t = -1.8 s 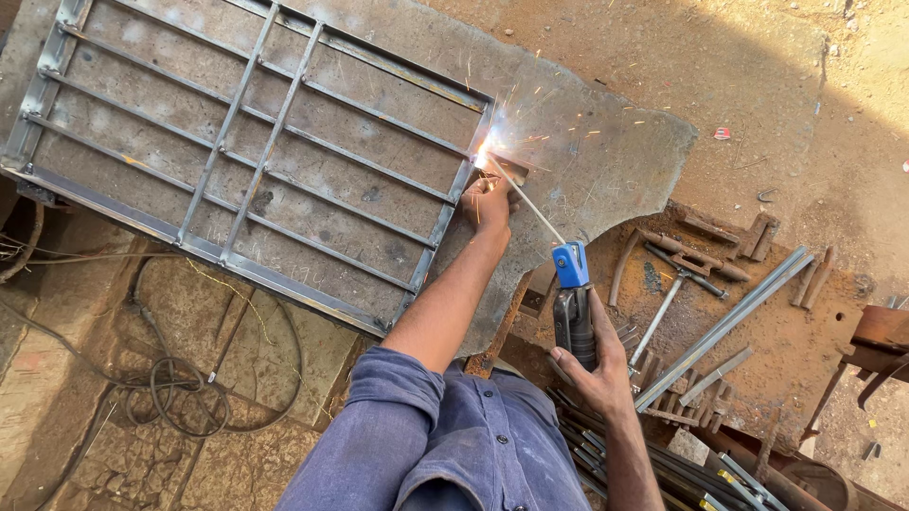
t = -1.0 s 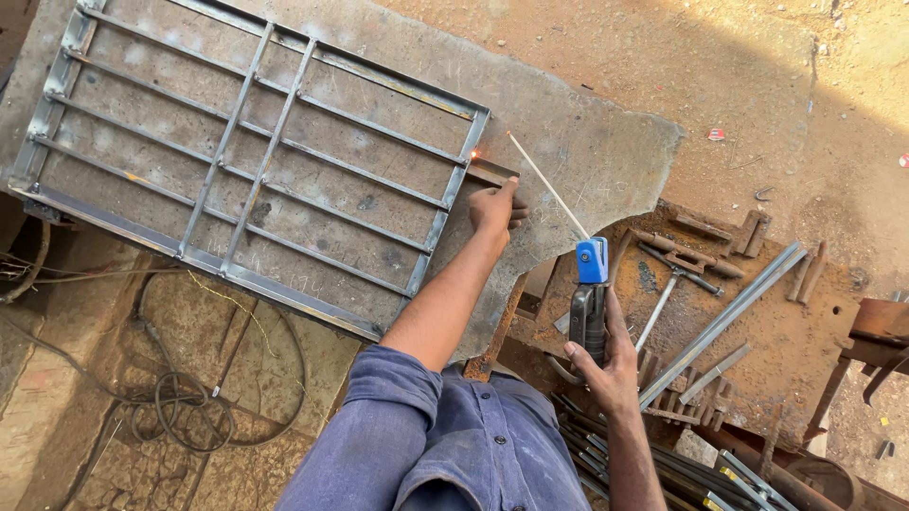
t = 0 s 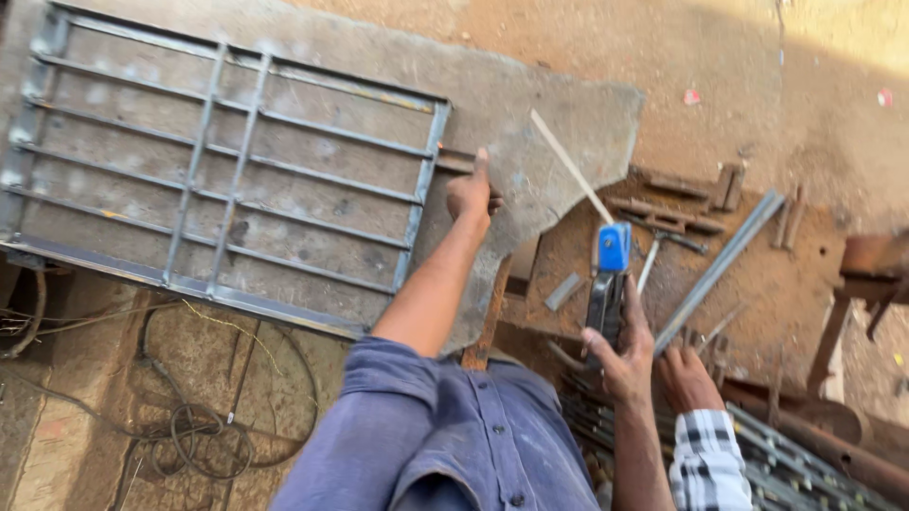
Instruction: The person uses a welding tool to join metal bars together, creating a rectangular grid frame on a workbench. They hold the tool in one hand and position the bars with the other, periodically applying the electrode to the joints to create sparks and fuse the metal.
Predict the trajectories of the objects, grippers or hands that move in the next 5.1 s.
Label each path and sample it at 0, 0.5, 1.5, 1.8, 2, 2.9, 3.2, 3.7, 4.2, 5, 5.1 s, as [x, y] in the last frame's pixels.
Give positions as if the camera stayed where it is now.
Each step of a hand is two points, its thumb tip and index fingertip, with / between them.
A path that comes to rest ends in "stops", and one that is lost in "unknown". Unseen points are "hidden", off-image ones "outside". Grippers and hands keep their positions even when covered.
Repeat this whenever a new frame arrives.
blue and black welding electrode holder: [608, 284] [682, 306] [667, 319] [633, 318] [603, 321] [612, 345] [615, 363] [611, 364] stops
short angle iron piece: [562, 292] [576, 274] [577, 264] [481, 298] [433, 304] [446, 291] [456, 288] stops
left hand: [484, 150]/[491, 185] [576, 286]/[559, 268] [581, 272]/[573, 273] [498, 302]/[498, 305] [468, 301]/[467, 306] [474, 276]/[479, 283] [476, 276]/[481, 282] [480, 276]/[485, 282] stops
right hand: [586, 335]/[628, 278] [657, 344]/[702, 292] [645, 361]/[685, 301] [617, 363]/[649, 296] [591, 370]/[619, 297] [612, 406]/[638, 325] [625, 421]/[629, 343] [622, 421]/[623, 343] stops

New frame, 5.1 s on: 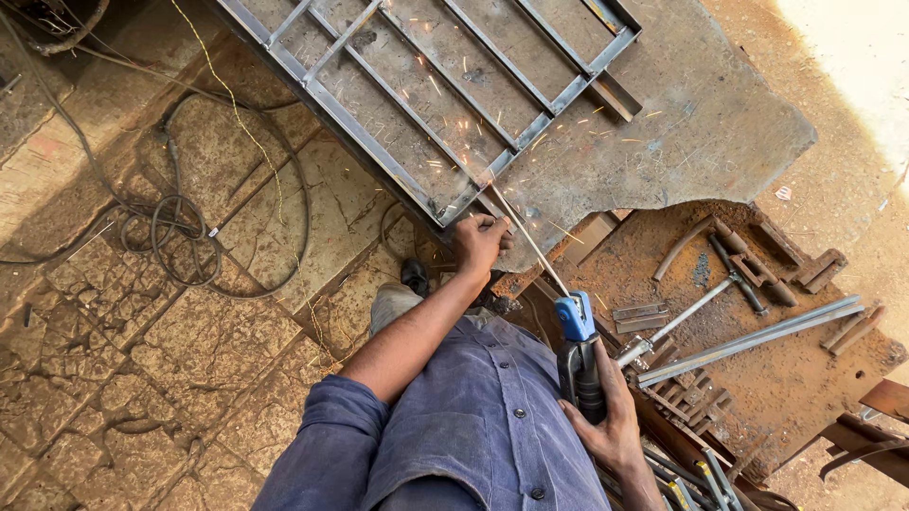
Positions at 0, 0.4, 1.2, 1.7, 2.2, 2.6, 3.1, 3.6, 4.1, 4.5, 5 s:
blue and black welding electrode holder: [579, 352] [579, 353] [613, 342] [767, 316] [889, 264] [810, 244] [798, 213] [797, 207] [777, 220] [796, 212] [793, 211]
short angle iron piece: [493, 207] [494, 208] [497, 210] [500, 210] [499, 208] [503, 218] [507, 224] stops
left hand: [506, 221]/[504, 228] [505, 220]/[504, 227] [505, 221]/[503, 228] [507, 220]/[506, 225] [512, 228]/[511, 238] [519, 238]/[517, 249] [520, 245]/[518, 255] stops
right hand: [560, 404]/[602, 339] [561, 404]/[601, 340] [589, 396]/[637, 335] [756, 371]/[766, 315] [900, 326]/[901, 260] [824, 293]/[833, 232] [814, 255]/[811, 202] [833, 233]/[796, 194] [817, 246]/[772, 205] [831, 239]/[792, 202] [829, 237]/[790, 198]

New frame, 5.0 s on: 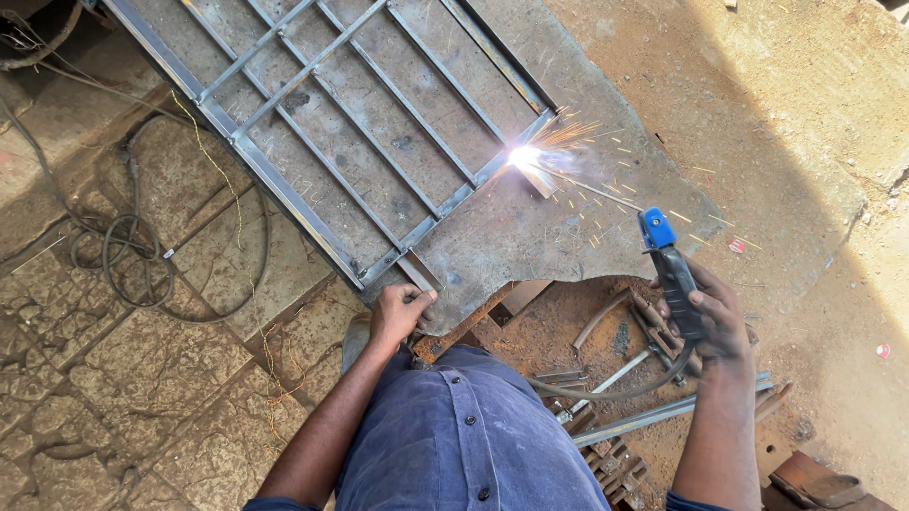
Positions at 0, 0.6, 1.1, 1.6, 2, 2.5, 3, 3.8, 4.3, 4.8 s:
blue and black welding electrode holder: [670, 270] [667, 268] [661, 266] [670, 268] [637, 297] [609, 292] [606, 290] hidden hidden hidden
short angle iron piece: [418, 273] [419, 272] [418, 272] [419, 273] [420, 274] [421, 273] [418, 274] [432, 359] [250, 274] [250, 274]
left hand: [433, 294]/[430, 304] [433, 293]/[430, 304] [433, 292]/[430, 302] [433, 293]/[429, 304] [436, 293]/[434, 303] [436, 292]/[432, 303] [436, 291]/[433, 303] [516, 316]/[512, 323] [505, 313]/[511, 303] [337, 350]/[342, 342]
right hand: [696, 299]/[672, 254] [695, 295]/[669, 256] [685, 293]/[666, 253] [668, 314]/[680, 252] [621, 349]/[653, 285] [606, 339]/[626, 279] [608, 337]/[621, 279] unknown

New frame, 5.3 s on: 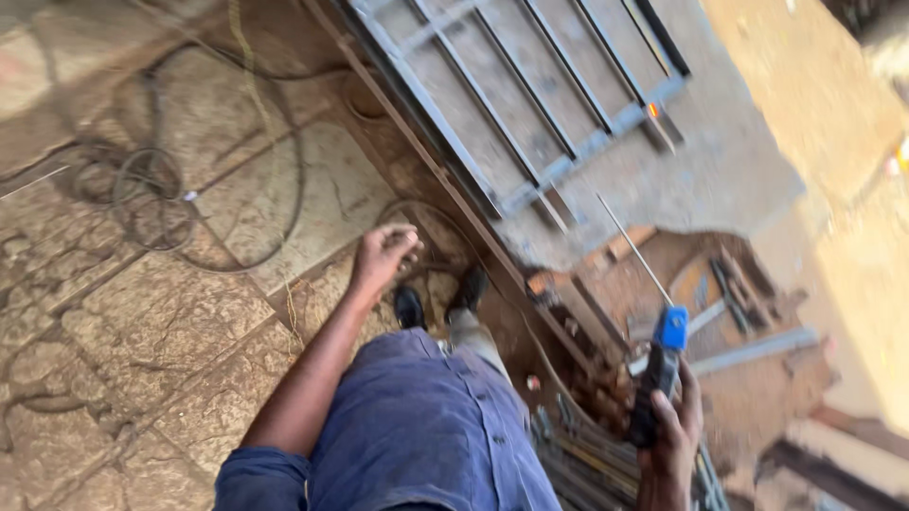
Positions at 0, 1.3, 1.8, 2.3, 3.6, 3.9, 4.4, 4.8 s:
blue and black welding electrode holder: [662, 369] [638, 317] [619, 324] [616, 318] [604, 319] [606, 321] [594, 315] [589, 314]
right hand: [655, 395]/[677, 356] [650, 340]/[639, 310] [629, 345]/[622, 314] [624, 341]/[621, 304] [608, 342]/[611, 307] [601, 348]/[620, 310] [578, 342]/[611, 307] [565, 341]/[606, 312]

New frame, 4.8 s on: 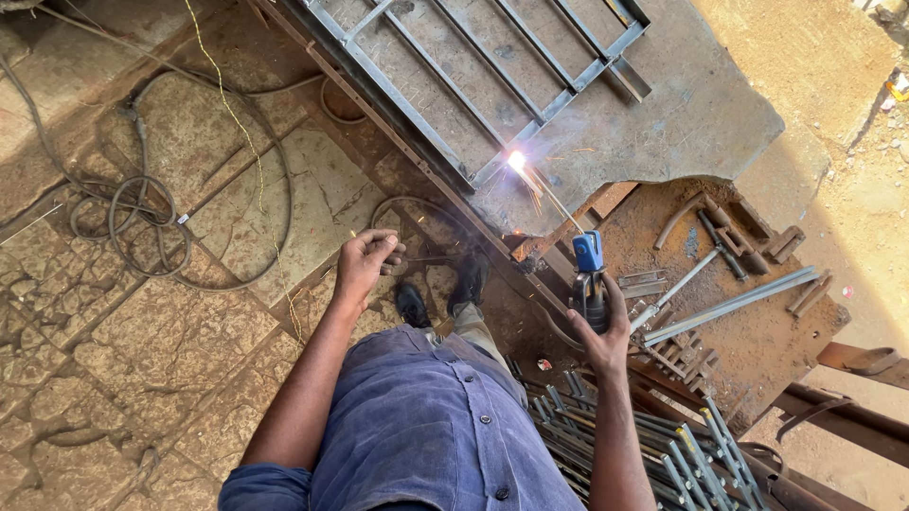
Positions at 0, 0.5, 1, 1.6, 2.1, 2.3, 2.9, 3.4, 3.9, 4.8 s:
blue and black welding electrode holder: [591, 281] [576, 283] [565, 281] [569, 279] [720, 322] [751, 347] [752, 349] [744, 330] [637, 287] [490, 264]
short angle iron piece: [639, 277] [639, 277] [639, 277] [639, 277] [639, 277] [639, 277] [634, 247] [672, 250] [603, 266] [428, 300]
short angle iron piece: [643, 290] [643, 290] [643, 290] [643, 290] [643, 290] [643, 290] [636, 257] [675, 260] [611, 274] [467, 289]
left hand: [392, 240]/[396, 235] [395, 240]/[399, 234] [394, 244]/[399, 241] [400, 245]/[404, 239] [603, 253]/[601, 239] [644, 270]/[643, 254] [621, 252]/[626, 247] [658, 257]/[659, 248] [587, 288]/[581, 275] [420, 306]/[421, 279]
right hand: [570, 313]/[609, 275] [551, 314]/[591, 276] [542, 315]/[578, 276] [542, 310]/[584, 275] [698, 331]/[744, 323] [732, 356]/[770, 350] [742, 356]/[765, 351] [752, 344]/[740, 312] [598, 296]/[621, 274] [472, 297]/[471, 262]

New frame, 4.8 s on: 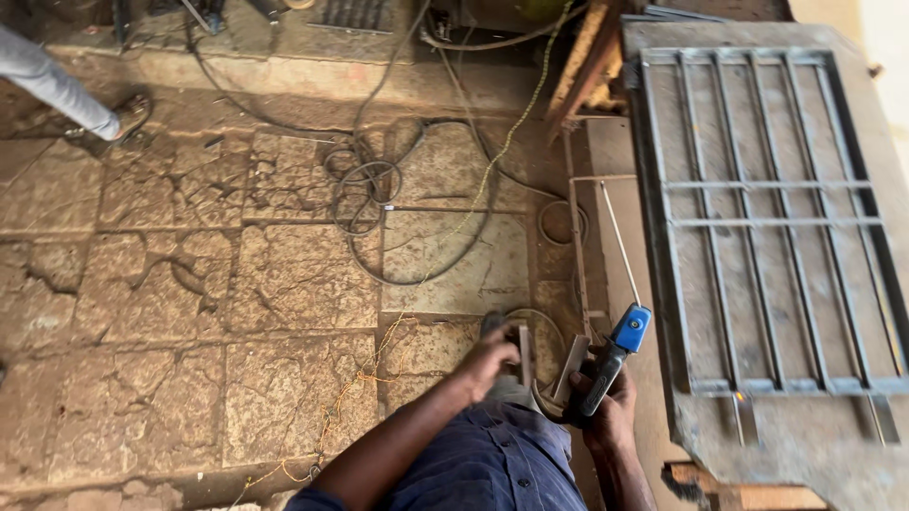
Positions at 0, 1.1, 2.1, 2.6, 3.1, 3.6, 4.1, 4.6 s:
blue and black welding electrode holder: [611, 362] [511, 113] outside outside outside outside stops
short angle iron piece: [524, 355] [471, 144] outside outside outside outside stops
short angle iron piece: [572, 369] [455, 130] outside outside outside outside stops
left hand: [520, 355]/[530, 334] [468, 133]/[465, 130] outside outside outside outside outside outside
right hand: [576, 377]/[591, 350] [482, 125]/[501, 109] outside outside outside outside stops

